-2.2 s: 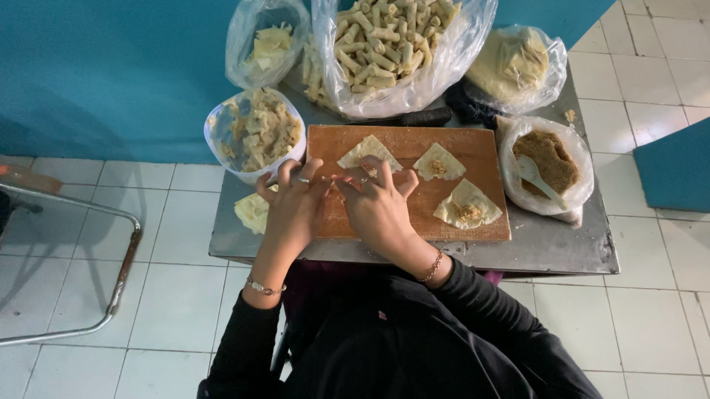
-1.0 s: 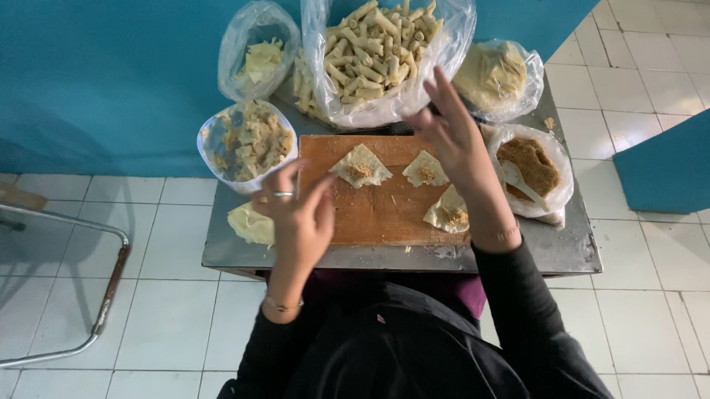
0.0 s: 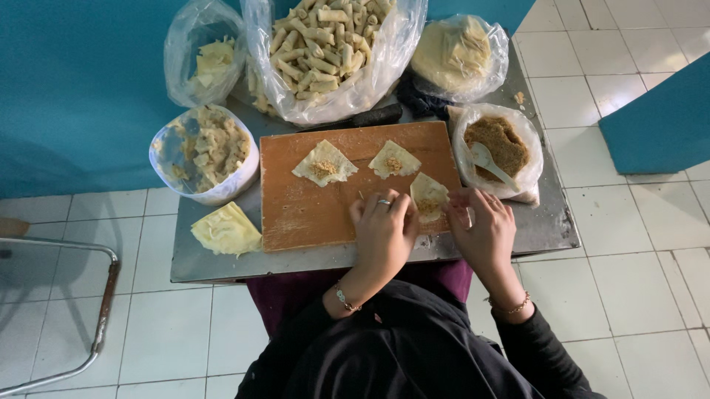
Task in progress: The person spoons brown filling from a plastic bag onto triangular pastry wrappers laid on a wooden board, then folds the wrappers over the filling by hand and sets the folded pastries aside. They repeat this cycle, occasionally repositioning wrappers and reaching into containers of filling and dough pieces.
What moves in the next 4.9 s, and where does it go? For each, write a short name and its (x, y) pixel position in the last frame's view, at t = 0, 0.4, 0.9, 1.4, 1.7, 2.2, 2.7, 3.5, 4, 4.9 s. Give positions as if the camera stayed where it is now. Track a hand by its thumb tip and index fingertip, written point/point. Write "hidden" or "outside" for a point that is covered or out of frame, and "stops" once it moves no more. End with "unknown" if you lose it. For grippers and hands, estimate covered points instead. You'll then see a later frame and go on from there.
pastry wrapper with brown filling: (429, 198) (428, 196) (426, 198) (426, 195) (424, 191) (424, 188) (424, 188) (422, 185) (416, 185) (404, 185)
left hand: (414, 212)/(408, 208) (431, 207)/(425, 207) (429, 212)/(425, 206) (423, 218)/(423, 205) (423, 212)/(416, 207) (415, 202)/(415, 193) (417, 208)/(414, 197) (409, 204)/(410, 201) (400, 190)/(405, 174) (351, 177)/(359, 154)
right hand: (445, 204)/(455, 197) (448, 201)/(458, 183) (441, 204)/(444, 177) (435, 227)/(435, 169) (432, 208)/(433, 197) (432, 205)/(427, 197) (430, 215)/(430, 198) (426, 203)/(427, 191) (437, 202)/(420, 177) (416, 195)/(413, 182)

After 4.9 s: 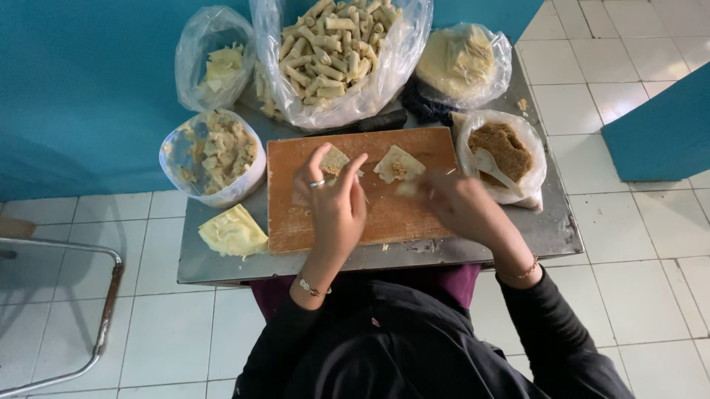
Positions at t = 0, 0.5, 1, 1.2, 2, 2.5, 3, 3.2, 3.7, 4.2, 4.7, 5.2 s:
left hand: (355, 182)/(364, 159) (357, 177)/(354, 168) (383, 169)/(375, 167) (377, 166)/(378, 165) (395, 160)/(403, 140) (395, 173)/(403, 155) (396, 166)/(394, 163) (401, 173)/(396, 163) (398, 157)/(398, 152) (395, 168)/(393, 164) (394, 160)/(392, 158) (399, 161)/(389, 159)
right hand: (419, 200)/(417, 187) (359, 86)/(365, 24) (425, 168)/(432, 153) (420, 174)/(427, 163) (409, 165)/(422, 131) (411, 166)/(416, 119) (406, 176)/(404, 120) (408, 169)/(405, 121) (405, 162)/(402, 155) (414, 162)/(402, 148) (404, 165)/(406, 162) (405, 162)/(401, 155)

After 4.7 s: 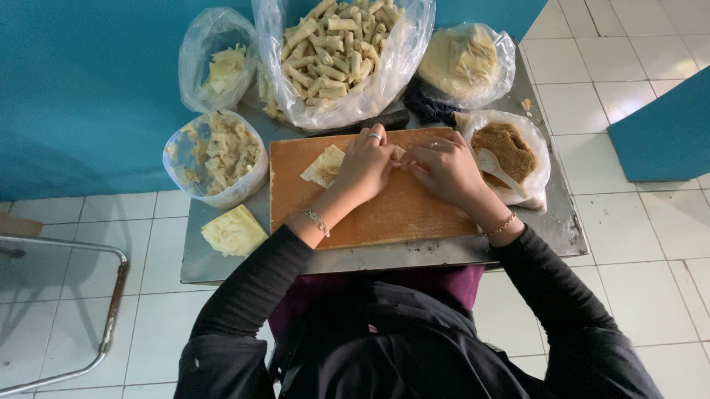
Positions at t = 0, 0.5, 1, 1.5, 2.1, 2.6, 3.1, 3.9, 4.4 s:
pastry wrapper with brown filling: (398, 156) (399, 155) (403, 157) (396, 154) (393, 143) (386, 140) hidden hidden hidden
left hand: (397, 160)/(394, 158) (402, 161)/(391, 160) (397, 159)/(394, 154) (389, 158)/(385, 158) (383, 153)/(384, 150) (370, 154)/(374, 144) (305, 168)/(311, 162) (320, 171)/(310, 170) (323, 169)/(325, 167)
right hand: (407, 165)/(409, 163) (408, 163)/(404, 155) (410, 166)/(413, 156) (406, 158)/(404, 153) (410, 154)/(392, 136) (394, 146)/(384, 133) (362, 164)/(349, 163) (362, 175)/(369, 169) (356, 171)/(360, 161)

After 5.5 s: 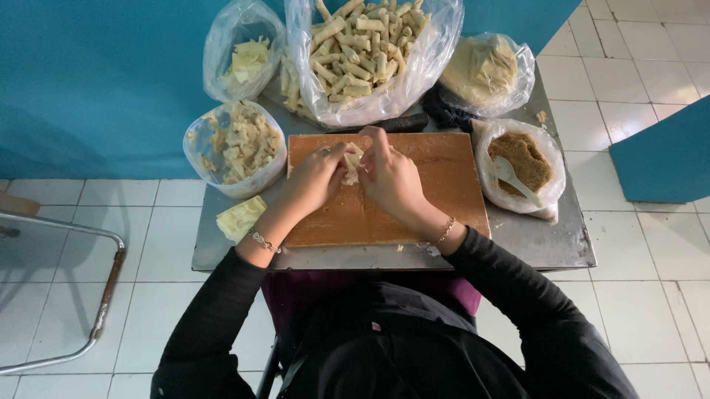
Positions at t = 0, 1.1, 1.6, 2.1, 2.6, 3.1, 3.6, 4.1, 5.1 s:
pastry wrapper with brown filling: (352, 164) (350, 161) (351, 159) (350, 158) (353, 156) (351, 154) (352, 152) (349, 149) (352, 142)
left hand: (345, 166)/(354, 150) (353, 175)/(354, 158) (351, 164)/(348, 156) (350, 171)/(343, 164) (345, 165)/(342, 158) (349, 163)/(342, 160) (342, 159)/(341, 153) (332, 156)/(338, 147) (387, 238)/(367, 221)
right hand: (361, 169)/(366, 132) (358, 171)/(358, 150) (356, 172)/(356, 164) (350, 179)/(356, 167) (358, 168)/(356, 162) (351, 167)/(351, 160) (357, 165)/(352, 159) (361, 160)/(351, 136) (362, 151)/(354, 128)

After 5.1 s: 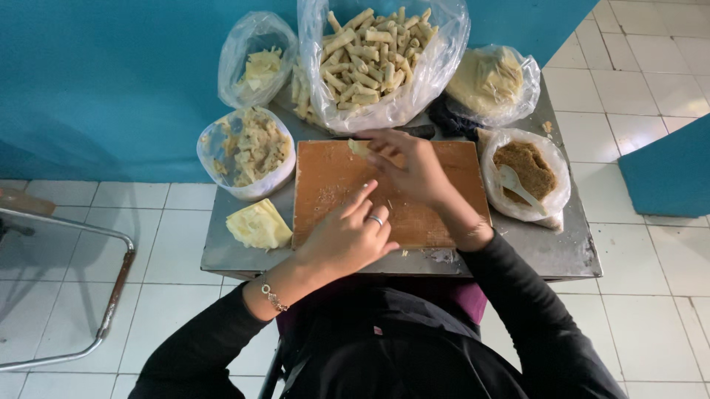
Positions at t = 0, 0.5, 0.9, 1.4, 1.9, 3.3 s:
pastry wrapper with brown filling: (359, 147) (376, 186) (378, 192) (387, 201) (387, 193) (401, 178)
left hand: (392, 245)/(372, 227) (413, 279)/(390, 259) (413, 273)/(394, 256) (413, 272)/(400, 253) (417, 277)/(408, 258) (355, 198)/(369, 177)
right hand: (368, 158)/(361, 136) (388, 189)/(372, 181) (387, 194)/(373, 189) (391, 200)/(381, 196) (394, 195)/(382, 187) (420, 174)/(396, 169)

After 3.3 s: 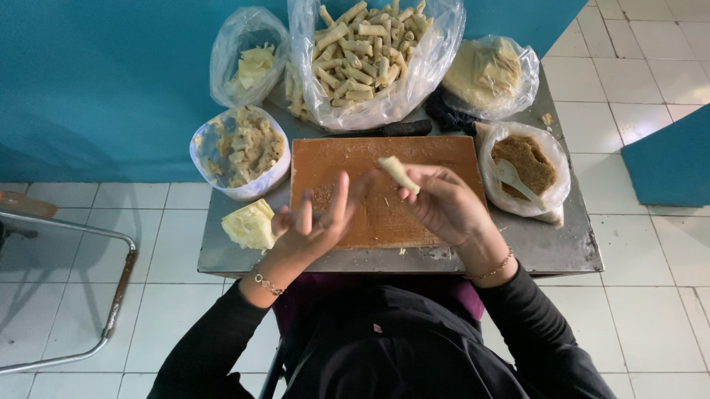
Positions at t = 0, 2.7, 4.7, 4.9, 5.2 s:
thin bunch of pale yellow wrappers: (248, 225) (248, 225) (248, 225) (264, 223) (265, 222)
left hand: (352, 195)/(366, 174) (313, 244)/(305, 259) (262, 234)/(257, 209) (271, 243)/(273, 214) (265, 230)/(267, 214)

